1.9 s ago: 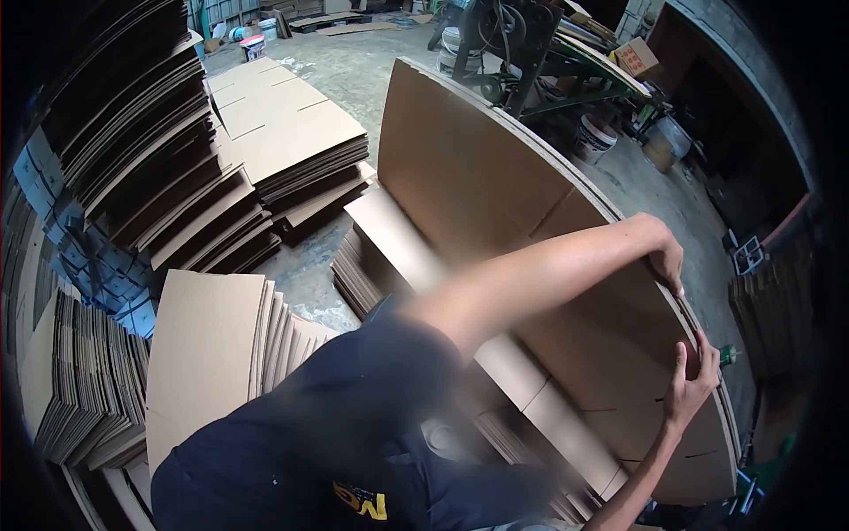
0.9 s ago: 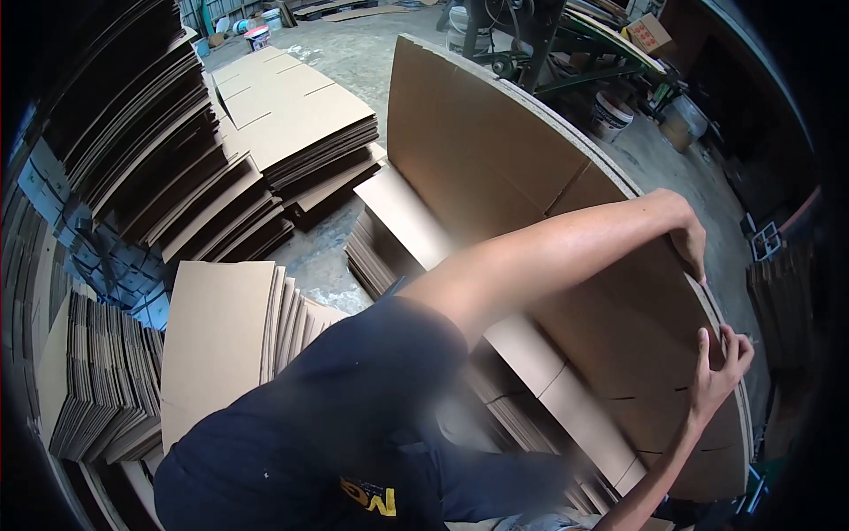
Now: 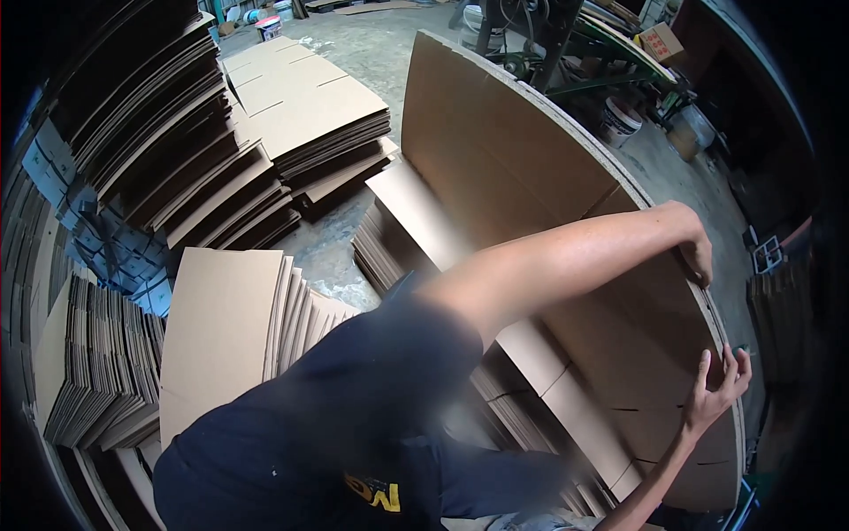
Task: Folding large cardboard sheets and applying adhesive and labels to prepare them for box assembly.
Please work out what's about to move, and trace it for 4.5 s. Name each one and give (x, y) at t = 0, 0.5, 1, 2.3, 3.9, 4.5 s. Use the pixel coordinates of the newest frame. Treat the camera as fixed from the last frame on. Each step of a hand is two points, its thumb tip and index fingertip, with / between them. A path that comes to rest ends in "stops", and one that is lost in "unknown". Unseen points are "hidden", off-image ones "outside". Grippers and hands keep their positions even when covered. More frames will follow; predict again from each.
right hand: (715, 351)/(730, 342) (714, 361)/(730, 352) (714, 357)/(727, 344) (711, 364)/(728, 359) (712, 368)/(726, 356) (716, 372)/(730, 358)

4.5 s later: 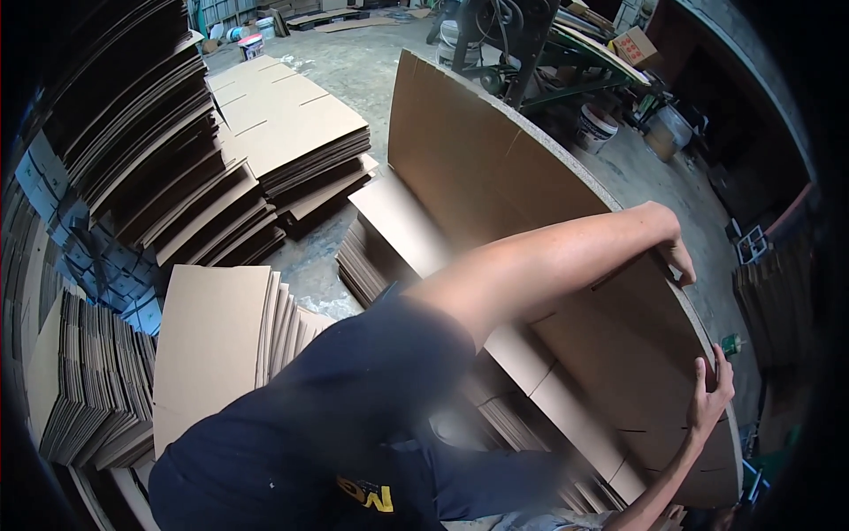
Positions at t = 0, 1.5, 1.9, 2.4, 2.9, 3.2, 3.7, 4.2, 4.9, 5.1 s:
large flat cardboard sheets: (570, 305) (571, 319) (557, 332) (532, 334) (495, 327) (492, 309) (490, 293) (519, 304) (582, 357) (582, 357)
left hand: (678, 292)/(659, 284) (609, 205)/(582, 184) (550, 184)/(524, 175) (514, 227)/(490, 219) (525, 230)/(502, 220) (506, 326)/(535, 306) (467, 350)/(499, 353) (461, 360)/(503, 347) (447, 343)/(496, 334) (451, 346)/(501, 336)
right hand: (704, 361)/(718, 346) (695, 323)/(702, 339) (636, 271)/(645, 291) (581, 288)/(593, 303) (586, 289)/(594, 313) (592, 296)/(599, 319) (629, 249)/(637, 244) outside outside outside

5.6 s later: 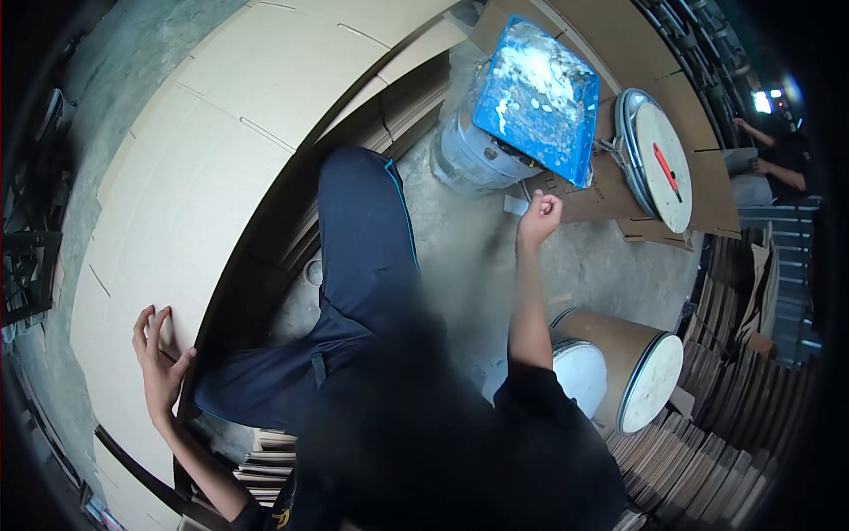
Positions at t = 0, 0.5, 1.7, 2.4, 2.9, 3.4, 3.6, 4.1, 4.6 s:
small plastic glue spreader: (516, 206) (516, 206) (608, 90) (546, 56) (542, 58) (554, 45) (535, 36) (231, 242) (82, 379)
left hand: (192, 355)/(166, 310) (185, 351)/(162, 312) (179, 354)/(158, 314) (190, 352)/(168, 312) (190, 357)/(168, 315) (188, 355)/(166, 314) (177, 330)/(157, 295) (214, 270)/(198, 231) (100, 425)/(96, 416)
right hand: (538, 192)/(542, 199) (530, 221)/(536, 222) (622, 109)/(625, 110) (550, 44)/(554, 43) (555, 51)/(556, 53) (569, 50)/(566, 45) (554, 41)/(551, 31) (219, 236)/(215, 220) (171, 306)/(166, 288)

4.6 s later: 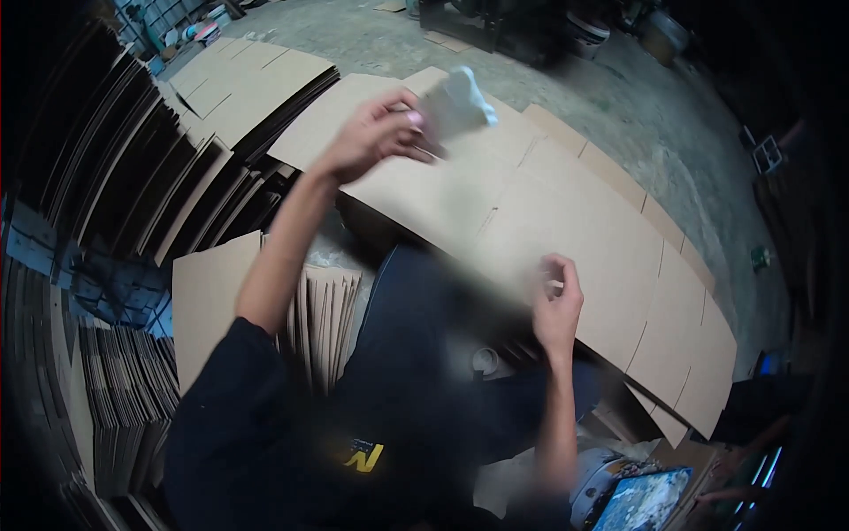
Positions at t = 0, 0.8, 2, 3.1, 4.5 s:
small plastic glue spreader: (455, 106) (371, 129) (375, 125) (392, 120) (359, 107)
left hand: (416, 120)/(425, 118) (355, 124)/(350, 131) (362, 119)/(357, 122) (381, 114)/(375, 113) (350, 97)/(346, 94)

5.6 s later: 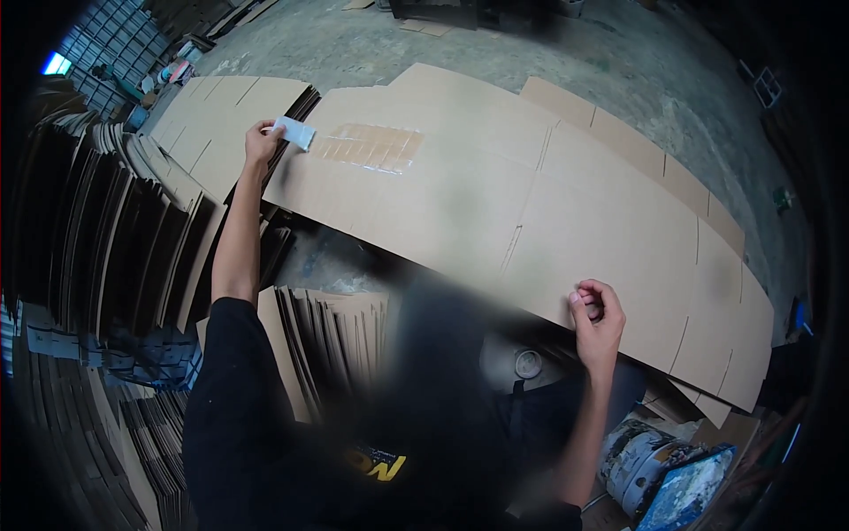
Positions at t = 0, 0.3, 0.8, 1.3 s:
small plastic glue spreader: (295, 133) (322, 131) (338, 127) (319, 126)
left hand: (286, 127)/(282, 124) (311, 128)/(305, 128) (320, 120)/(316, 118) (301, 123)/(299, 121)

